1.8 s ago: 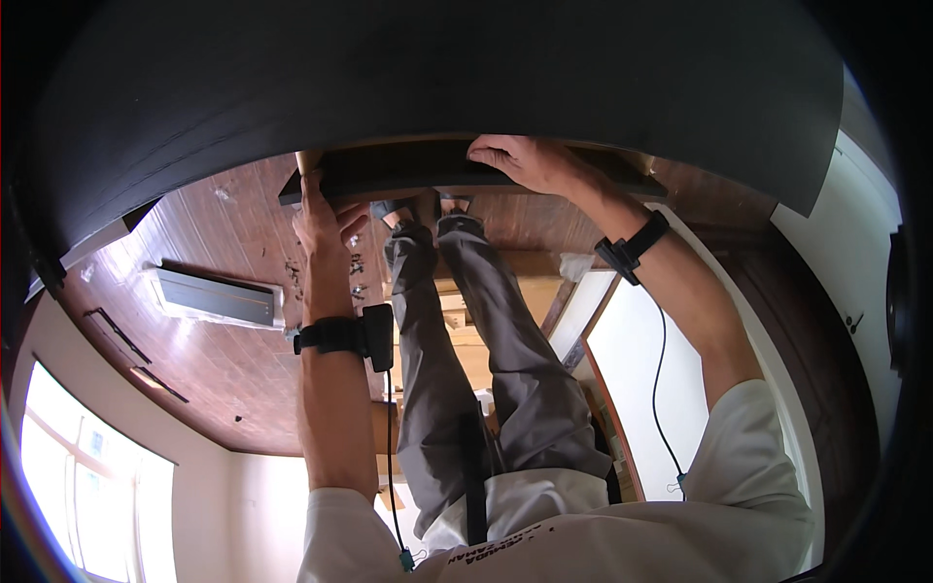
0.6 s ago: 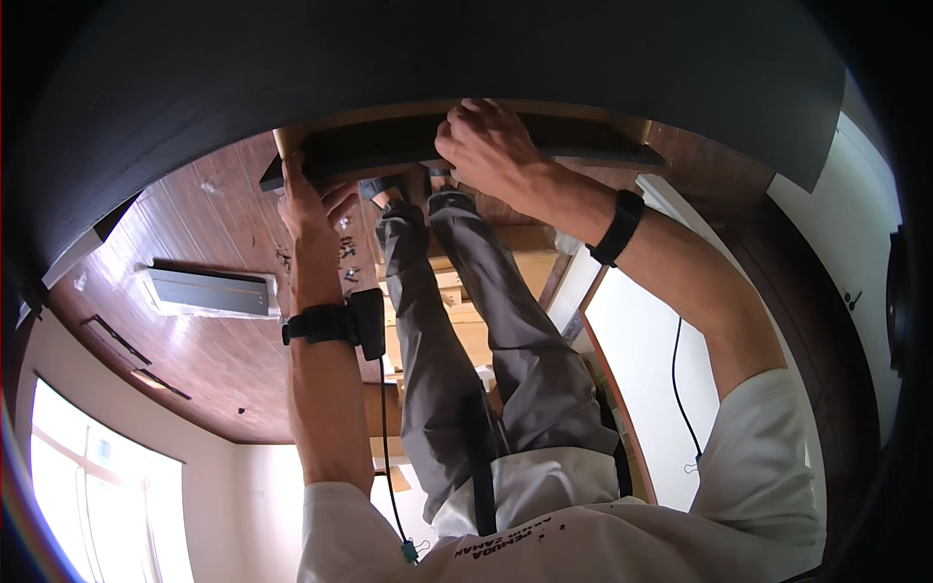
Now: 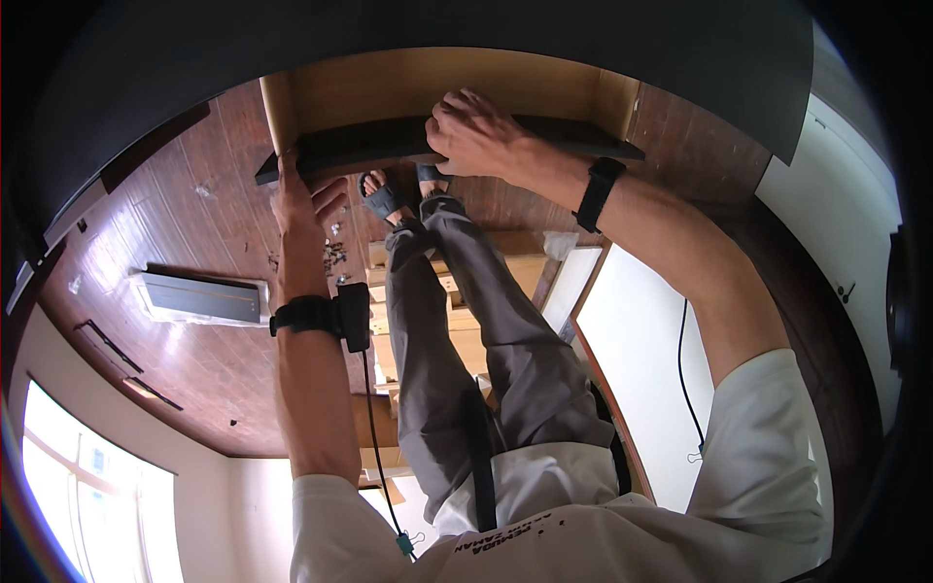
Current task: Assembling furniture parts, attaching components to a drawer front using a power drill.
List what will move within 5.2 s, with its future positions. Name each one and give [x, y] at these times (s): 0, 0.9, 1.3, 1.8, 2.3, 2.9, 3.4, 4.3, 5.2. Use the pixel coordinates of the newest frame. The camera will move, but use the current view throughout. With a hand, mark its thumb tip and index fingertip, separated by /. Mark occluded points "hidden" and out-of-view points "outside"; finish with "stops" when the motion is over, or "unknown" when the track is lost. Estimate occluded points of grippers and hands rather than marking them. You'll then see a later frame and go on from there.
wooden drawer with dark front: [434, 96] [464, 94] [465, 94] [460, 92] [459, 94] [457, 102] [463, 110] [463, 110] [463, 102]
left hand: [287, 152]/[311, 158] [487, 147]/[492, 152] [473, 145]/[479, 143] [466, 145]/[474, 143] [472, 144]/[481, 146] [482, 141]/[485, 146] [483, 142]/[483, 144] [475, 141]/[475, 144] [479, 134]/[477, 134]
right hand: [443, 153]/[442, 124] [521, 145]/[516, 135] [504, 138]/[501, 130] [514, 155]/[507, 136] [507, 154]/[508, 141] [581, 120]/[575, 110] [576, 146]/[567, 138] [569, 156]/[564, 138] [618, 137]/[607, 130]

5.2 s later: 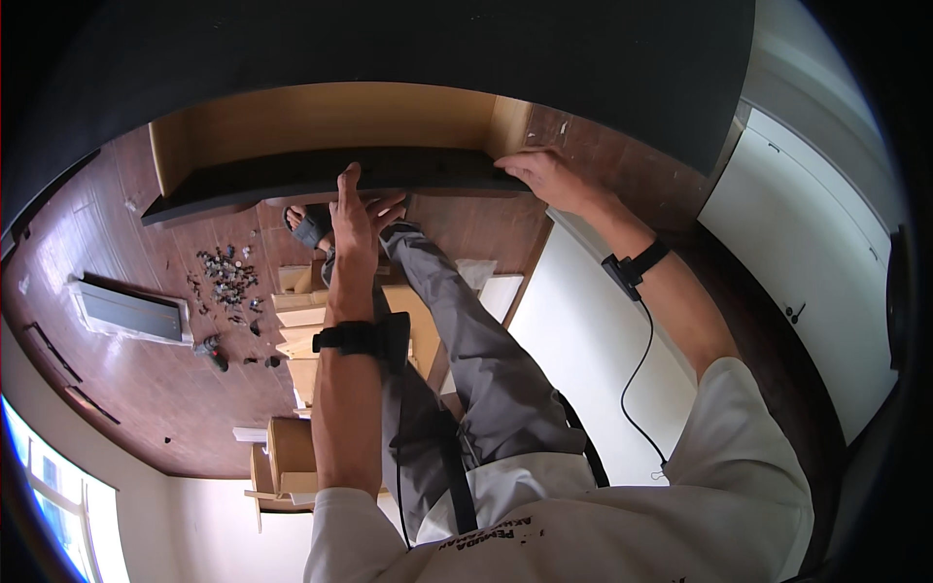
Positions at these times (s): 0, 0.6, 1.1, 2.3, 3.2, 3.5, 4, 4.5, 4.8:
wooden drawer with dark front: [335, 136] [340, 125] [339, 120] [340, 120] [336, 121] [336, 122] [334, 121] stops
left hand: [344, 170]/[356, 167] [344, 166]/[354, 161] [344, 165]/[355, 161] [338, 167]/[352, 163] [344, 164]/[353, 158] [342, 166]/[353, 157] [348, 160]/[353, 156] [357, 155]/[363, 154] [354, 153]/[365, 151]
right hand: [505, 167]/[495, 159] [502, 159]/[492, 155] [501, 163]/[495, 159] [500, 194]/[497, 170] [444, 189]/[446, 159] [443, 187]/[442, 162] [446, 190]/[443, 159] [441, 188]/[448, 160] [393, 187]/[409, 139]

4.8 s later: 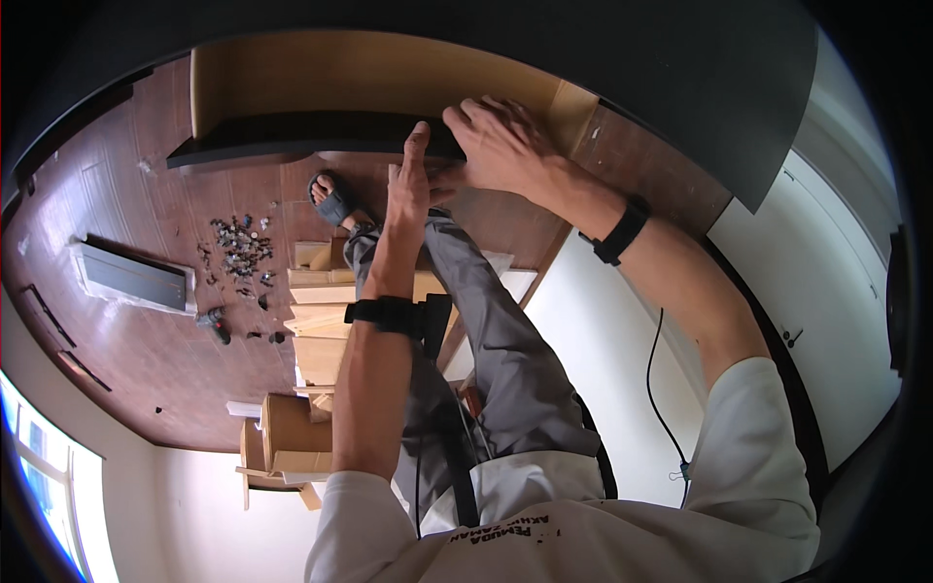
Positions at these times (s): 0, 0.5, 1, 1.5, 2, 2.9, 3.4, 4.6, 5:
wooden drawer with dark front: [388, 90] [374, 99] [393, 123] [387, 20] [387, 20] [387, 20] hidden hidden hidden
left hand: [414, 131]/[416, 131] [361, 116]/[377, 150] [356, 108]/[355, 133] [365, 110]/[421, 89] [242, 374]/[248, 362] [224, 486]/[233, 482] [108, 398]/[110, 391] [88, 261]/[88, 255] [128, 298]/[130, 290]
right hand: [446, 170]/[469, 125] [445, 168]/[446, 137] [506, 251]/[513, 243] [517, 276]/[520, 272] [420, 163]/[413, 116] [286, 89]/[315, 35] [285, 466]/[294, 465] [201, 286]/[205, 283] [194, 289]/[197, 284]

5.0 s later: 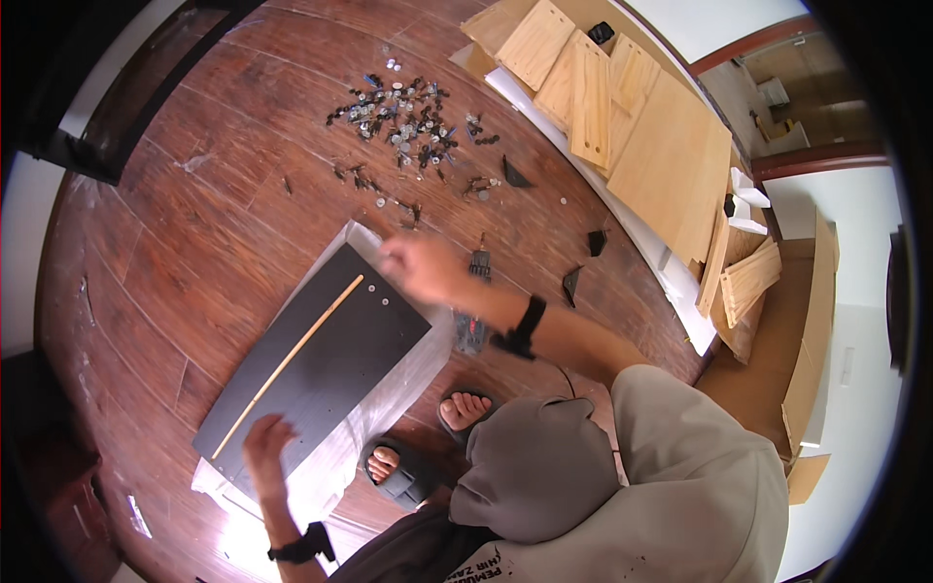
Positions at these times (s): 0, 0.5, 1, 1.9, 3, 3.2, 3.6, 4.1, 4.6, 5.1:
small dark screw: hidden [356, 358] [355, 377] [372, 403] [369, 403] [369, 403] [360, 389] [372, 389] [396, 408] [400, 413]
small black plastic fitting: hidden hidden hidden hidden hidden hidden [366, 364] [376, 381] hidden hidden
left hand: [278, 431]/[278, 420] [350, 370]/[348, 363] [355, 393]/[351, 384] [373, 418]/[372, 411] [371, 417]/[370, 411] [369, 415]/[369, 408] [353, 404]/[356, 394] [364, 401]/[368, 393] [387, 410]/[386, 398] [396, 419]/[401, 409]
right hand: [387, 265]/[387, 258] [391, 242]/[391, 235] [426, 167]/[417, 151] [422, 170]/[420, 158] [425, 161]/[417, 156] [417, 166]/[410, 160] [377, 363]/[363, 358] [390, 375]/[382, 376] [423, 410]/[406, 405] [431, 410]/[414, 413]

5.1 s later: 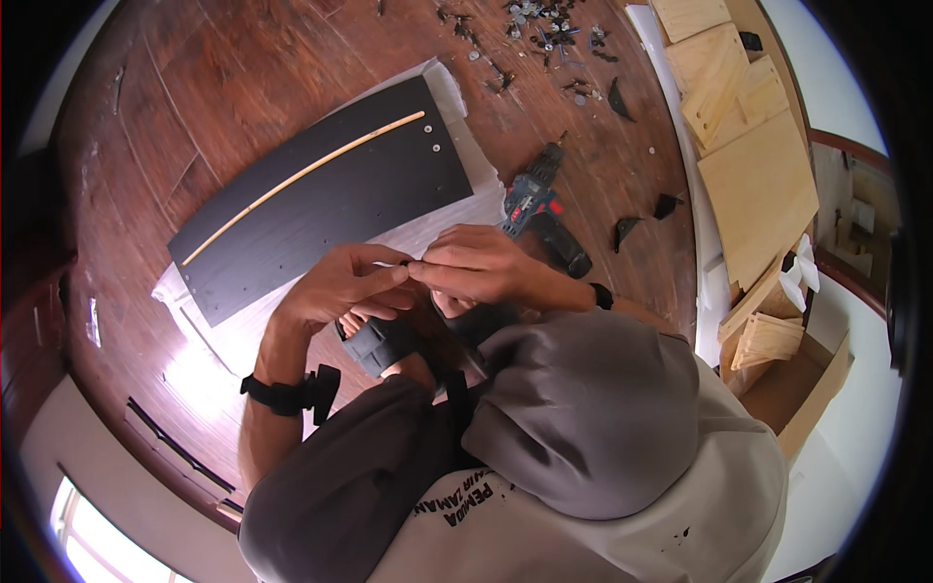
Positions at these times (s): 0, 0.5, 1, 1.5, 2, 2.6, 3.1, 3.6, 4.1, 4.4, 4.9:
blue cordless drill: [535, 201] [533, 200] [615, 231] [577, 234] [551, 227] [516, 217] [472, 218] [469, 214] [451, 211] [454, 212] [555, 207]
small dark screw: [405, 264] [428, 226] [446, 196] [471, 206] [463, 192] [454, 194] [450, 191] hidden hidden hidden hidden
small black plastic fitting: hidden hidden [443, 194] [468, 201] [455, 190] [443, 190] [437, 194] stops
left hand: [399, 268]/[407, 263] [124, 96]/[160, 65] [445, 212]/[445, 200] [462, 220]/[461, 203] [469, 212]/[453, 187] [463, 220]/[446, 200] [435, 211]/[455, 216] [436, 205]/[452, 216] [436, 205]/[452, 216] [434, 206]/[449, 219] [430, 197]/[422, 204]
right hand: [441, 274]/[423, 268] [541, 237]/[562, 190] [593, 267]/[594, 246] [577, 283]/[564, 261] [555, 255]/[552, 229] [540, 253]/[528, 213] [515, 238]/[516, 222] [520, 232]/[521, 217] [515, 225]/[510, 203] [526, 227]/[515, 194] [581, 235]/[581, 197]

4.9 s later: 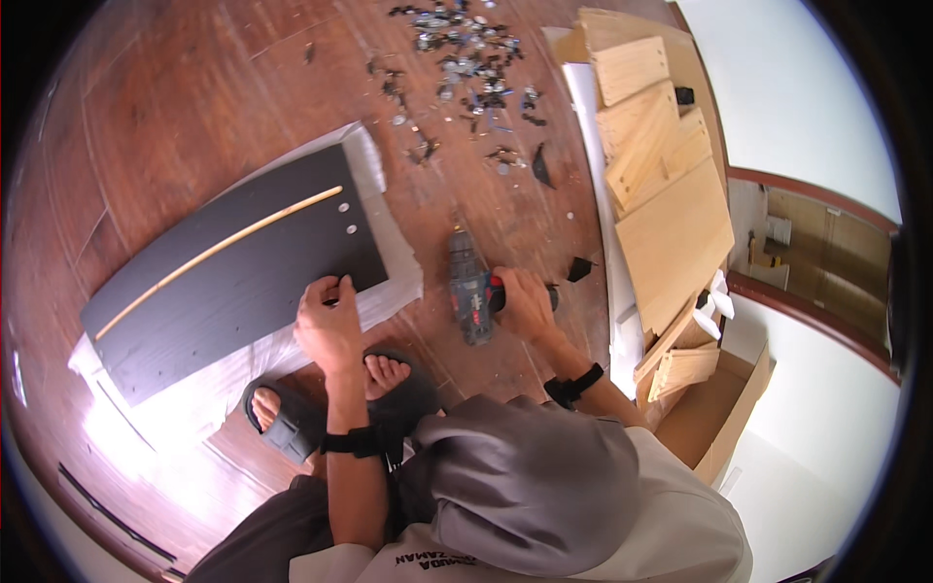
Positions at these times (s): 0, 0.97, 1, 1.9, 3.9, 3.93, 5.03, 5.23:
blue cordless drill: [474, 289] [475, 279] [475, 279] [475, 279] [475, 279] [475, 279] [475, 291] [532, 276]
small black plastic fitting with screw: hidden hidden hidden hidden [408, 302] [407, 303] [280, 309] [280, 320]
left hand: [345, 280]/[336, 286] [345, 275]/[331, 282] [344, 277]/[331, 284] [334, 285]/[330, 293] [404, 313]/[400, 302] [404, 313]/[400, 302] [273, 314]/[278, 303] [276, 329]/[279, 320]
right hand: [496, 306]/[498, 270] [492, 110]/[494, 104] [492, 111]/[494, 104] [483, 103]/[485, 94] [427, 307]/[420, 297] [426, 307]/[418, 297] [496, 307]/[494, 261] [533, 306]/[534, 249]

